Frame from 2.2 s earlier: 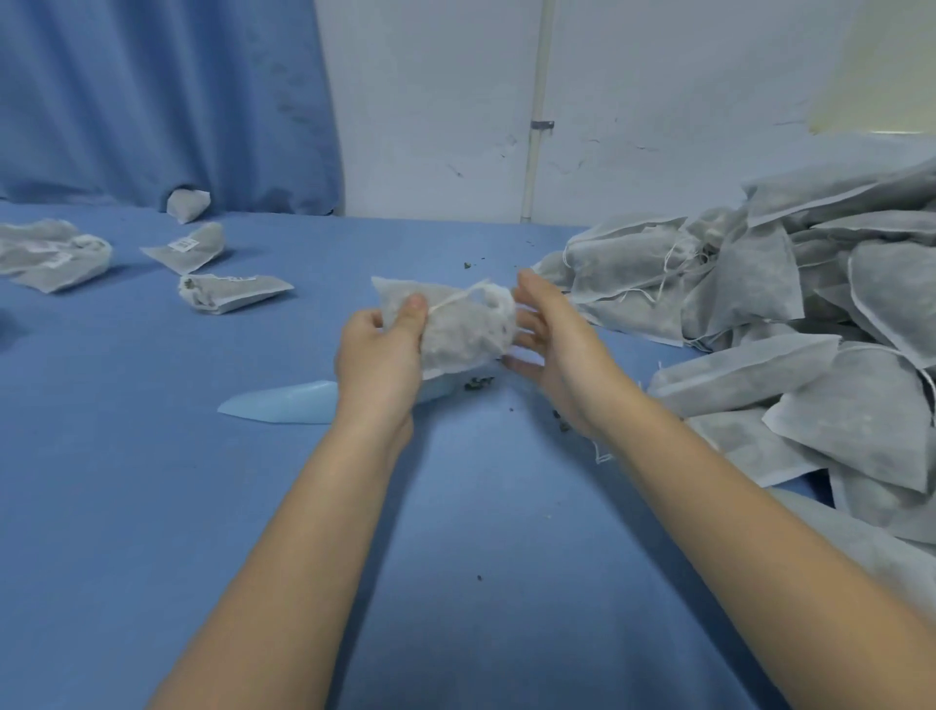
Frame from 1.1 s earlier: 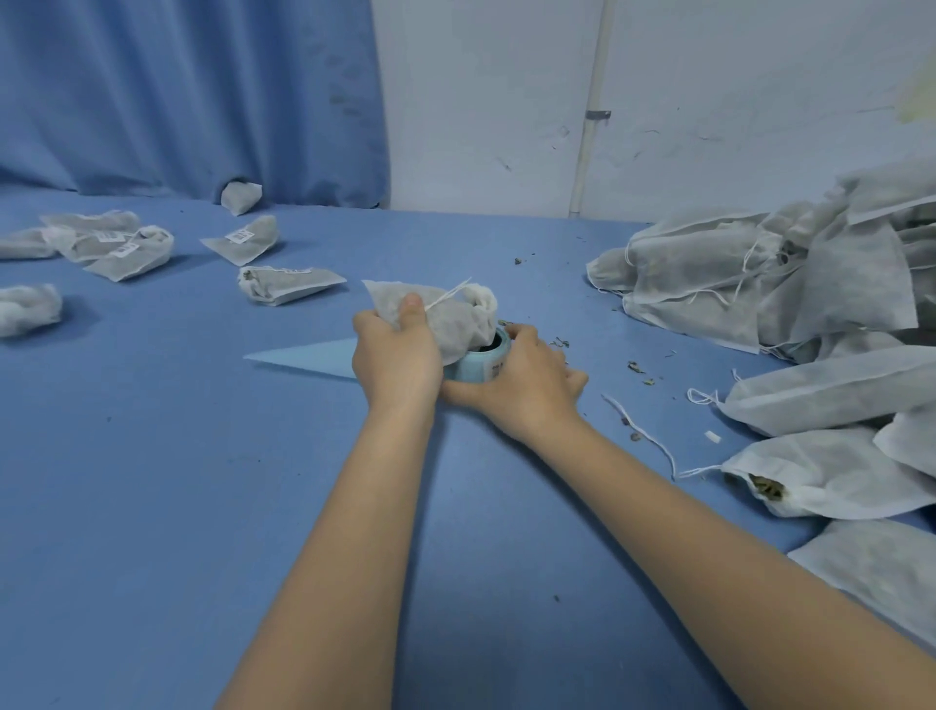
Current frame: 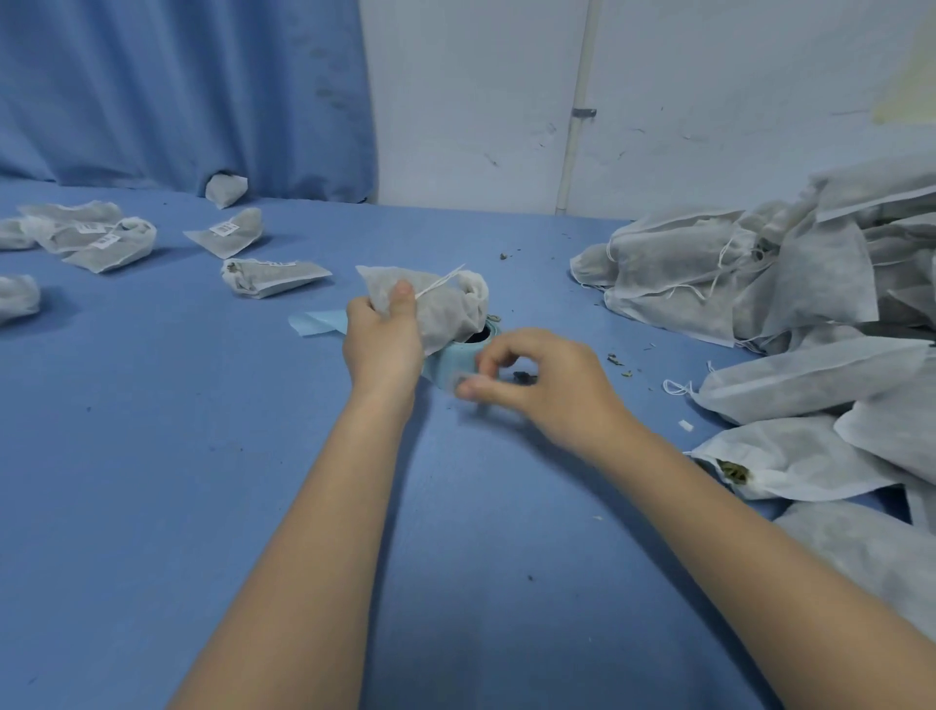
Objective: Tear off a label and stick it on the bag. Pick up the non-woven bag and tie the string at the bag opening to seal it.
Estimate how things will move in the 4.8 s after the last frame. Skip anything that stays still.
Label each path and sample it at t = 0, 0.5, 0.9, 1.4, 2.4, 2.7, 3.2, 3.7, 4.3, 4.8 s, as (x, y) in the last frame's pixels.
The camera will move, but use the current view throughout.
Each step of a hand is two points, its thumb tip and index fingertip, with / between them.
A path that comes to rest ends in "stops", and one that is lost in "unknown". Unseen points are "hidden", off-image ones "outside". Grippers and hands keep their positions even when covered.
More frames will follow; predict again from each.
white non-woven drawstring bag: (434, 305) (505, 292) (525, 300) (513, 297) (334, 244) stops
white non-woven drawstring bag: (807, 378) (807, 378) (807, 378) (807, 378) (807, 378) (717, 341) (581, 286) (583, 363) (514, 462) (541, 479)
white barcode label: (471, 386) (512, 296) (528, 297) (502, 272) hidden hidden hidden hidden hidden hidden
left hand: (397, 278)/(392, 296) (492, 271)/(492, 277) (537, 320)/(515, 293) (499, 284)/(505, 291) (706, 362)/(727, 363) (677, 419)/(684, 395) (604, 298)/(624, 298) (630, 369)/(585, 235) (724, 396)/(691, 344) (653, 334)/(677, 360)
right hand: (450, 390)/(483, 388) (496, 287)/(531, 283) (516, 252)/(530, 235) (515, 295)/(553, 279) (670, 257)/(650, 281) (731, 291)/(706, 312) (680, 268)/(664, 273) (651, 302)/(669, 364) (677, 301)/(672, 382) (700, 326)/(721, 336)

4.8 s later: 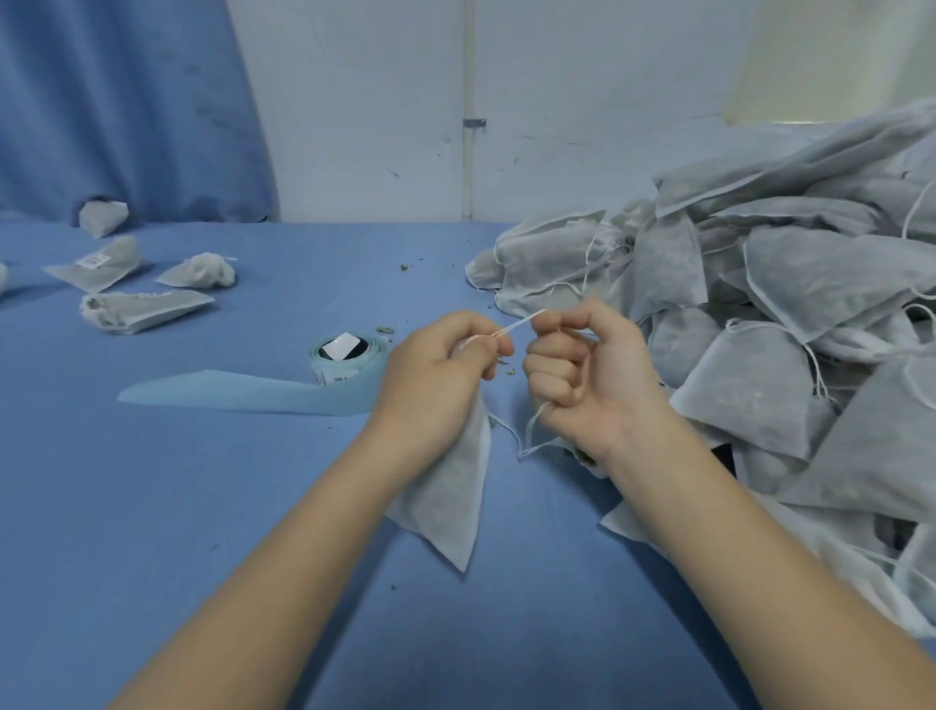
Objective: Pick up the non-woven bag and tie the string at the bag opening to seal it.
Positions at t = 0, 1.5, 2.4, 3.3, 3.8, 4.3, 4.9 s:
white non-woven drawstring bag: (446, 483) (320, 470) (390, 442) (508, 475) (478, 379) (433, 351) (274, 313)
left hand: (500, 335)/(515, 357) (444, 346)/(449, 360) (462, 328)/(460, 338) (429, 304)/(435, 312) (471, 350)/(502, 359) (418, 329)/(436, 341) (238, 297)/(249, 310)
right hand: (544, 322)/(553, 331) (469, 346)/(473, 370) (475, 338)/(478, 355) (471, 315)/(477, 323) (512, 300)/(514, 307) (464, 317)/(465, 316) (335, 394)/(376, 320)

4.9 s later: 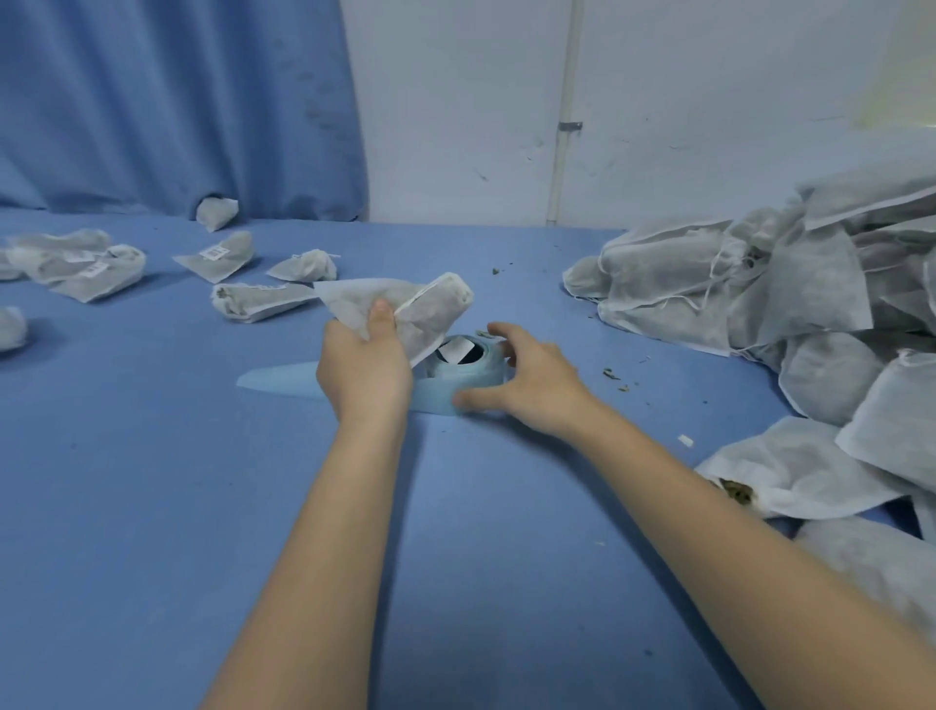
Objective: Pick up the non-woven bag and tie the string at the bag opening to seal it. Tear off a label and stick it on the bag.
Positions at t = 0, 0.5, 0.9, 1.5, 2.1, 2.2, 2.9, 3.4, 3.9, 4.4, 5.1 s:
white non-woven drawstring bag: (401, 313) (421, 323) (415, 315) (424, 319) (500, 322) (503, 329) (526, 324) (306, 207) (113, 317) stops
white non-woven drawstring bag: (797, 468) (797, 468) (797, 468) (797, 468) (797, 468) (797, 468) (797, 468) (797, 468) (797, 468) (745, 464) (593, 396)
light blue label roll: (465, 369) (460, 367) (455, 370) (458, 371) hidden hidden hidden hidden (442, 363) stops
white barcode label: hidden hidden (483, 382) (467, 396) (508, 327) (512, 330) (526, 317) (304, 217) hidden hidden hidden
left hand: (368, 296)/(372, 309) (390, 306)/(388, 321) (389, 302)/(393, 309) (398, 304)/(399, 313) (487, 307)/(487, 315) (490, 309)/(493, 316) (536, 336)/(527, 317) (416, 275)/(430, 310) (513, 298)/(518, 329) (747, 491)/(754, 447) (629, 293)/(638, 308)
right hand: (447, 398)/(483, 325) (404, 389)/(484, 360) (484, 379)/(482, 365) (448, 400)/(474, 399) (494, 318)/(506, 310) (497, 322)/(514, 309) (544, 262)/(543, 263) (419, 247)/(429, 229) (509, 302)/(483, 280) (758, 337)/(749, 324) (666, 308)/(646, 317)

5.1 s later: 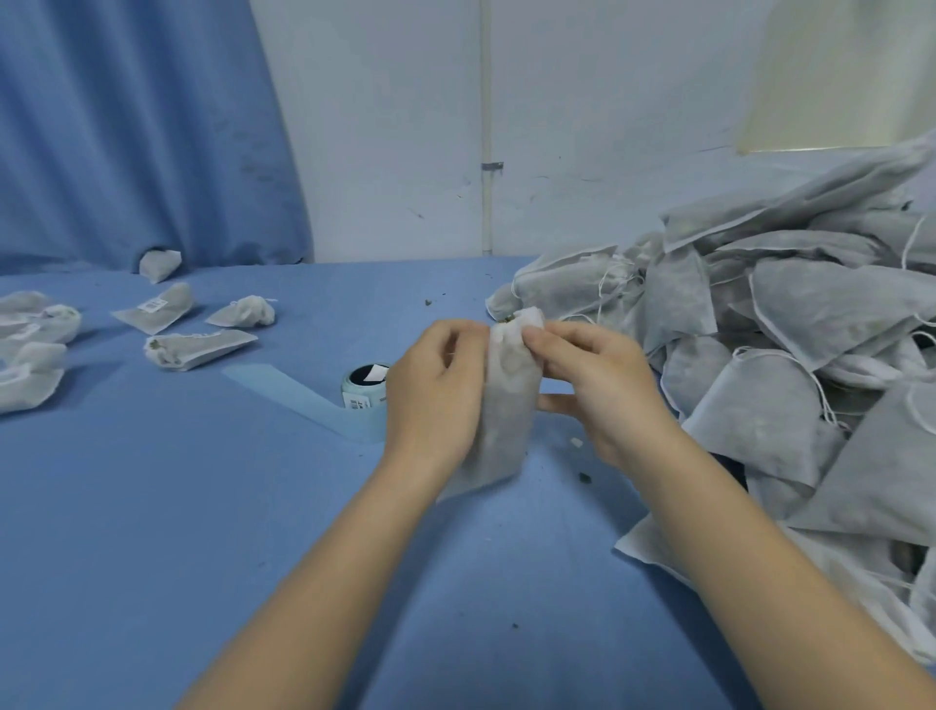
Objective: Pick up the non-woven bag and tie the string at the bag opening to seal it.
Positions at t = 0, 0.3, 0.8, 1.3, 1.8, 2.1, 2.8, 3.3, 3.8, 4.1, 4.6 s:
white non-woven drawstring bag: (493, 410) (483, 415) (474, 444) (456, 450) (456, 459) (462, 461) (444, 463) (446, 464) (438, 462) (435, 474) (445, 471)
left hand: (487, 321)/(496, 333) (500, 342)/(508, 313) (510, 337)/(495, 372) (515, 339)/(512, 368) (482, 347)/(477, 347) (488, 342)/(491, 349) (472, 344)/(489, 373) (471, 339)/(488, 353) (452, 329)/(468, 342) (492, 353)/(502, 381) (479, 349)/(487, 359)
right hand: (525, 331)/(515, 338) (538, 336)/(525, 343) (512, 347)/(499, 357) (523, 325)/(560, 349) (543, 346)/(518, 312) (506, 371)/(467, 301) (514, 349)/(505, 361) (470, 380)/(450, 377) (482, 360)/(478, 367) (492, 346)/(505, 372) (497, 365)/(494, 380)

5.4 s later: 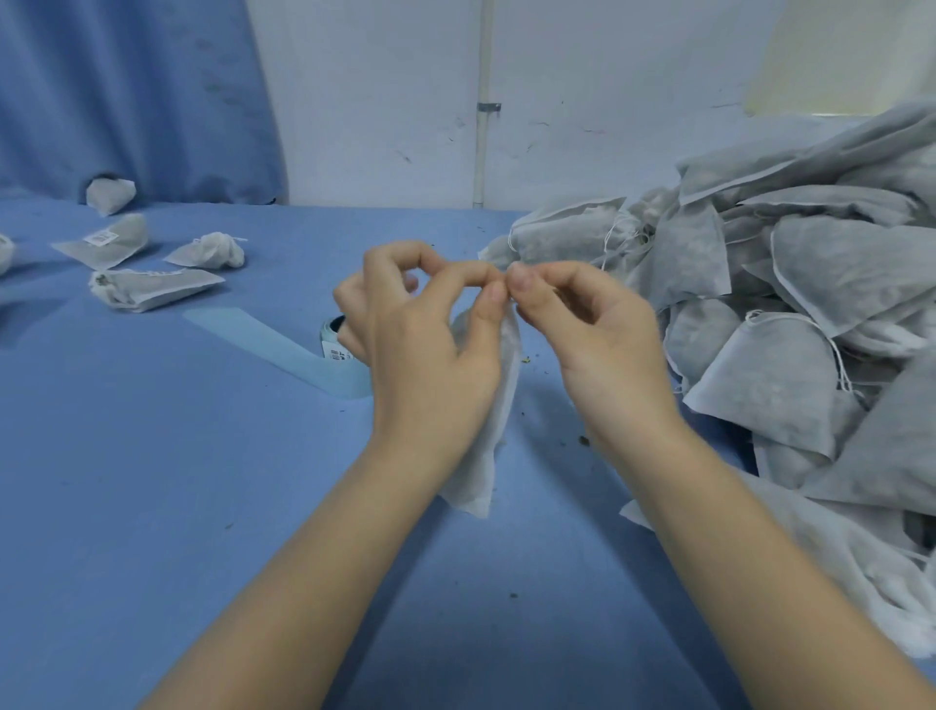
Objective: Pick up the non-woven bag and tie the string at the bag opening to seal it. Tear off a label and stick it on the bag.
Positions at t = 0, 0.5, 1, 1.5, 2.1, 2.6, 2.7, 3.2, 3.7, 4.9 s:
white non-woven drawstring bag: (480, 417) (498, 437) (519, 371) (498, 347) (312, 273) (295, 284) (291, 282) (316, 290) (317, 291) (363, 270)
light blue label roll: (341, 348) (341, 348) (341, 348) (341, 348) (341, 348) (323, 333) (323, 332) (318, 343) (343, 344) hidden
white barcode label: hidden hidden hidden hidden hidden hidden hidden (374, 357) (375, 362) (395, 257)
left hand: (495, 272)/(511, 277) (446, 268)/(470, 280) (523, 277)/(513, 303) (481, 283)/(508, 327) (310, 240)/(296, 259) (272, 248)/(262, 277) (271, 247)/(261, 278) (302, 262)/(288, 280) (303, 266)/(294, 276) (373, 252)/(354, 267)
right hand: (510, 270)/(507, 288) (476, 277)/(486, 287) (580, 258)/(601, 295) (523, 302)/(526, 299) (428, 315)/(414, 305) (328, 364)/(378, 305) (325, 360)/(380, 316) (359, 366)/(384, 340) (373, 312)/(371, 318) (388, 248)/(419, 234)

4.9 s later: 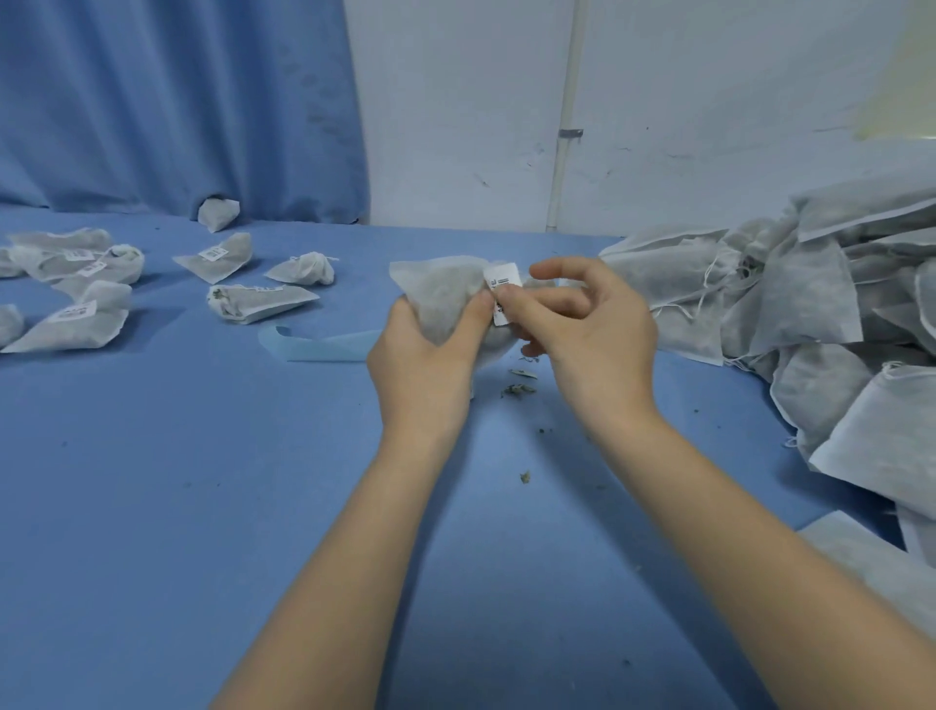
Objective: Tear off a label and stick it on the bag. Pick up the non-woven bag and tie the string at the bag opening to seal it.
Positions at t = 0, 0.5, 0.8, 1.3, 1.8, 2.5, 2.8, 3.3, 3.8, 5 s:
white non-woven drawstring bag: (461, 297) (502, 312) (487, 327) (205, 233) (180, 279) stops
white non-woven drawstring bag: (885, 432) (885, 432) (885, 432) (885, 432) (885, 432) (802, 448) (622, 406) (550, 428) (512, 427) (464, 450)
white barcode label: (505, 290) (525, 309) (498, 320) (178, 216) (157, 270) stops
left hand: (484, 285)/(462, 298) (527, 334)/(509, 307) (488, 291)/(481, 307) (408, 258)/(438, 264) (560, 289)/(632, 324) (770, 426)/(786, 426) (581, 396)/(617, 396) (500, 384)/(545, 389) (600, 378)/(625, 403) (591, 350)/(601, 361)
right hand: (501, 281)/(532, 269) (527, 265)/(540, 297) (501, 305)/(531, 277) (394, 271)/(385, 244) (553, 291)/(524, 274) (839, 370)/(799, 349) (690, 338)/(673, 314) (613, 383)/(608, 391) (669, 345)/(662, 341) (597, 369)/(559, 325)

